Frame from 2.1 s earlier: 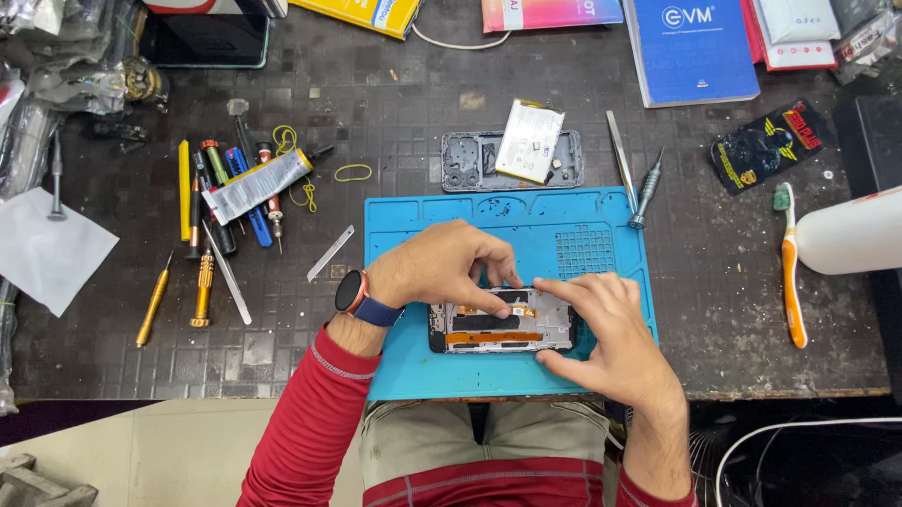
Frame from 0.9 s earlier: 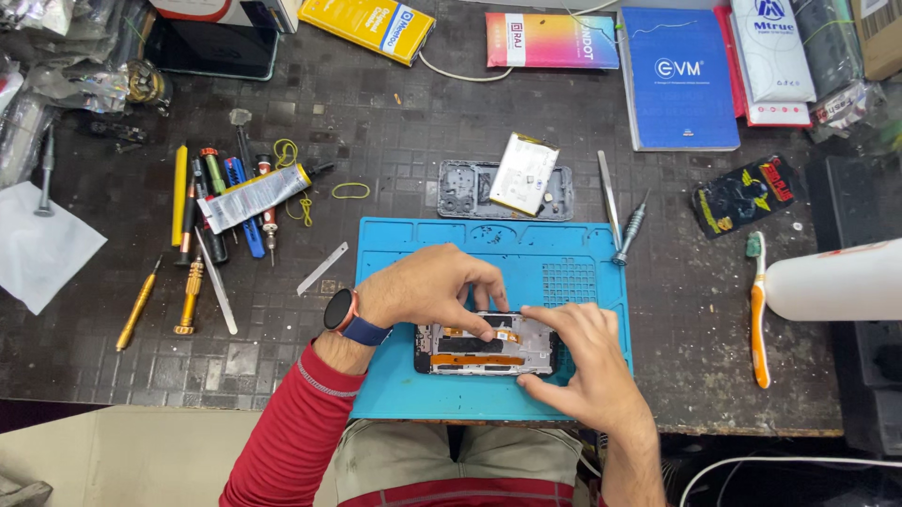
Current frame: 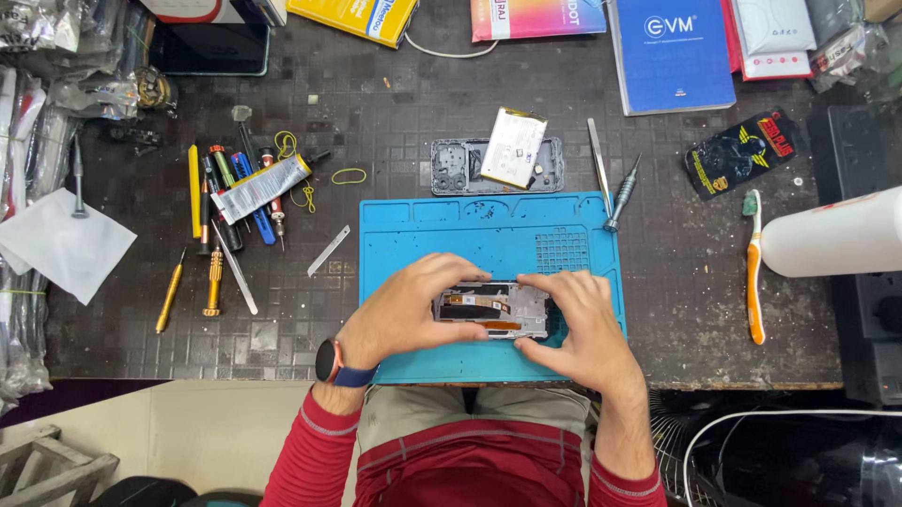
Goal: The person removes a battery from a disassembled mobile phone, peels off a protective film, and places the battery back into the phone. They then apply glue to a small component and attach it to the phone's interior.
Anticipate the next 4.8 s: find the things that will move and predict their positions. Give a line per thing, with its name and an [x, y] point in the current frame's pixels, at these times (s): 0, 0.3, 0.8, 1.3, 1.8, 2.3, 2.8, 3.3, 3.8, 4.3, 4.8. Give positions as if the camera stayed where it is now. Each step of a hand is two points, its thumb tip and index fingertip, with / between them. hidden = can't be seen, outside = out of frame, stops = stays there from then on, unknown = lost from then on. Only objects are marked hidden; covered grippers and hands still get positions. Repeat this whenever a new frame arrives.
right hand: [520, 346]/[523, 280] [522, 348]/[522, 282] [524, 357]/[526, 281] [514, 345]/[541, 275] [518, 338]/[535, 277] [517, 340]/[530, 282] [544, 299]/[561, 259] [540, 163]/[544, 114] [531, 162]/[536, 153] [565, 247]/[561, 236] [561, 313]/[561, 297]

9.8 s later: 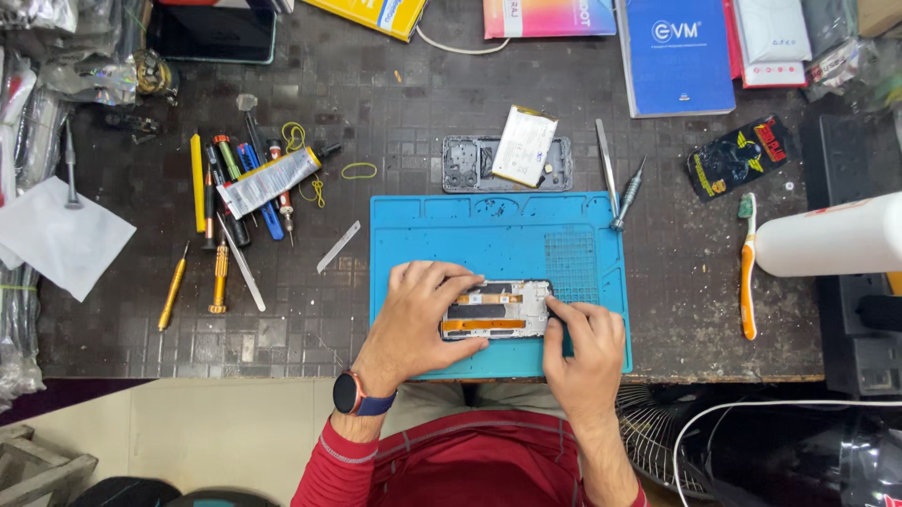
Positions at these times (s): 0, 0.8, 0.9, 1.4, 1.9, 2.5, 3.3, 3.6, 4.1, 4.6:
white phone battery with yellow edge: [524, 146] [524, 146] [524, 146] [524, 146] [524, 146] [524, 146] [521, 147] [525, 143] [560, 148] [538, 347]
left hand: [482, 346]/[476, 281] [481, 347]/[477, 282] [482, 347]/[476, 282] [485, 348]/[478, 283] [486, 351]/[477, 276] [486, 345]/[477, 277] [486, 347]/[475, 277] [486, 345]/[475, 277] [489, 362]/[469, 270] [507, 361]/[517, 338]
right hand: [555, 322]/[553, 300] [550, 322]/[551, 299] [549, 323]/[550, 300] [550, 321]/[551, 300] [551, 319]/[552, 299] [569, 299]/[579, 271] [509, 159]/[542, 116] [513, 144]/[547, 112] [568, 129]/[584, 109] [541, 341]/[558, 315]

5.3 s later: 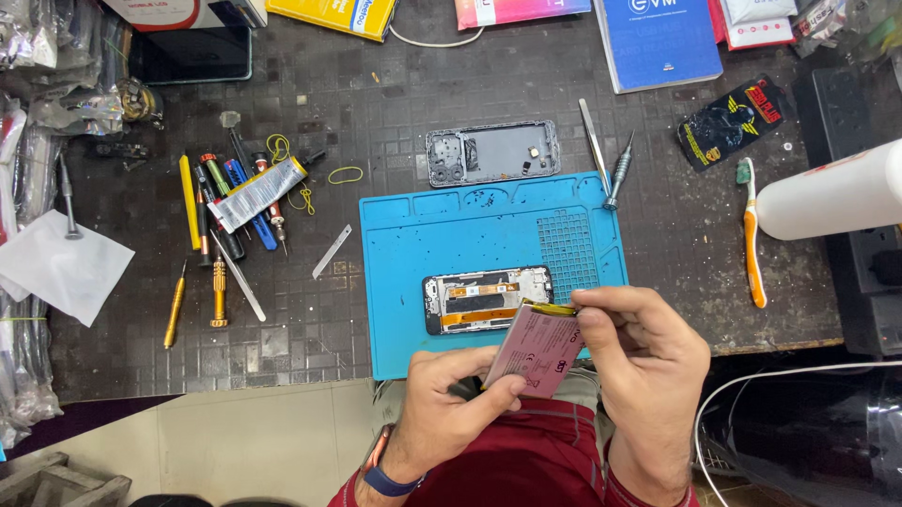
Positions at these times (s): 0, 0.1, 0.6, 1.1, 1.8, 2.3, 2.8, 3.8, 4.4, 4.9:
white phone battery with yellow edge: [537, 349] [537, 348] [533, 364] [528, 363] [530, 372] [531, 368] [540, 371] [533, 349] [533, 362] [527, 347]
left hand: [518, 378]/[526, 349] [520, 375]/[527, 346] [513, 346]/[509, 327] [516, 351]/[508, 326] [520, 358]/[515, 333] [517, 343]/[512, 321] [527, 331]/[529, 321] [531, 319]/[531, 303] [531, 320]/[529, 309] [521, 310]/[517, 300]
right hand: [584, 312]/[583, 294] [585, 309]/[587, 291] [552, 336]/[558, 313] [545, 324]/[555, 310] [557, 322]/[554, 322] [573, 323]/[593, 290] [579, 323]/[580, 344] [583, 316]/[559, 298] [582, 315]/[579, 293] [567, 310]/[579, 293]

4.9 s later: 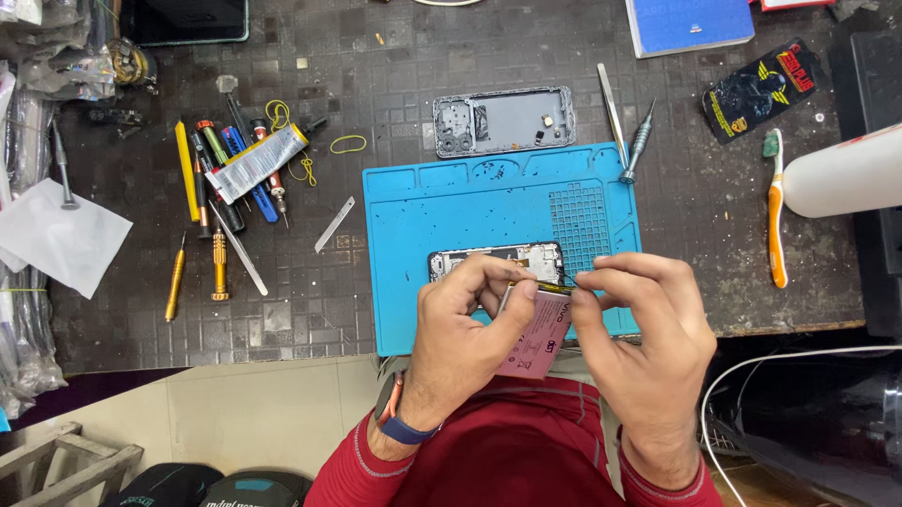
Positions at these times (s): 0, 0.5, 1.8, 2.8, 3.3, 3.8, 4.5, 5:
left hand: [529, 290]/[525, 280] [536, 290]/[527, 278] [522, 273]/[511, 279] [543, 302]/[540, 274] [542, 297]/[532, 289] stops
right hand: [577, 291]/[591, 273] [573, 290]/[585, 283] [587, 271]/[584, 261] [578, 291]/[594, 282] [575, 295]/[594, 285] [580, 286]/[594, 279] [563, 292]/[570, 279] [566, 290]/[571, 279]

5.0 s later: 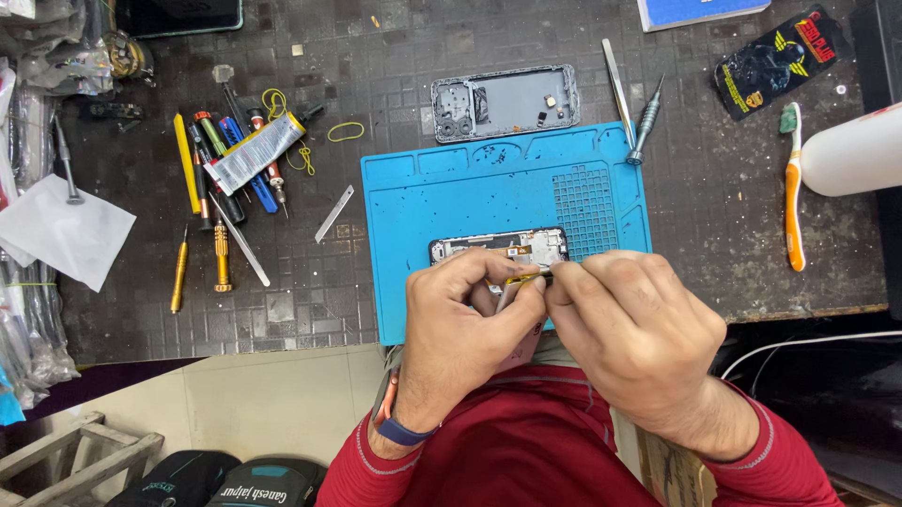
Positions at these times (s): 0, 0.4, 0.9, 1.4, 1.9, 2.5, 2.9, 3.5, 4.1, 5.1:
white phone battery with yellow edge: [521, 324] [519, 329] [515, 320] [508, 325] [513, 334] [518, 346] [506, 332] [512, 326] [509, 300] [514, 291]
left hand: [536, 284]/[524, 274] [534, 284]/[526, 279] [529, 278]/[531, 263] [522, 278]/[518, 266] [529, 290]/[526, 272] [533, 303]/[533, 281] [521, 288]/[518, 270] [530, 290]/[526, 269] [524, 266]/[524, 241] [524, 255]/[524, 233]
right hand: [563, 277]/[566, 266] [564, 277]/[571, 266] [564, 269]/[575, 261] [548, 274]/[556, 266] [548, 284]/[560, 275] [553, 295]/[545, 298] [558, 289]/[559, 265] [549, 284]/[555, 271] [547, 250]/[549, 240] [551, 245]/[555, 243]

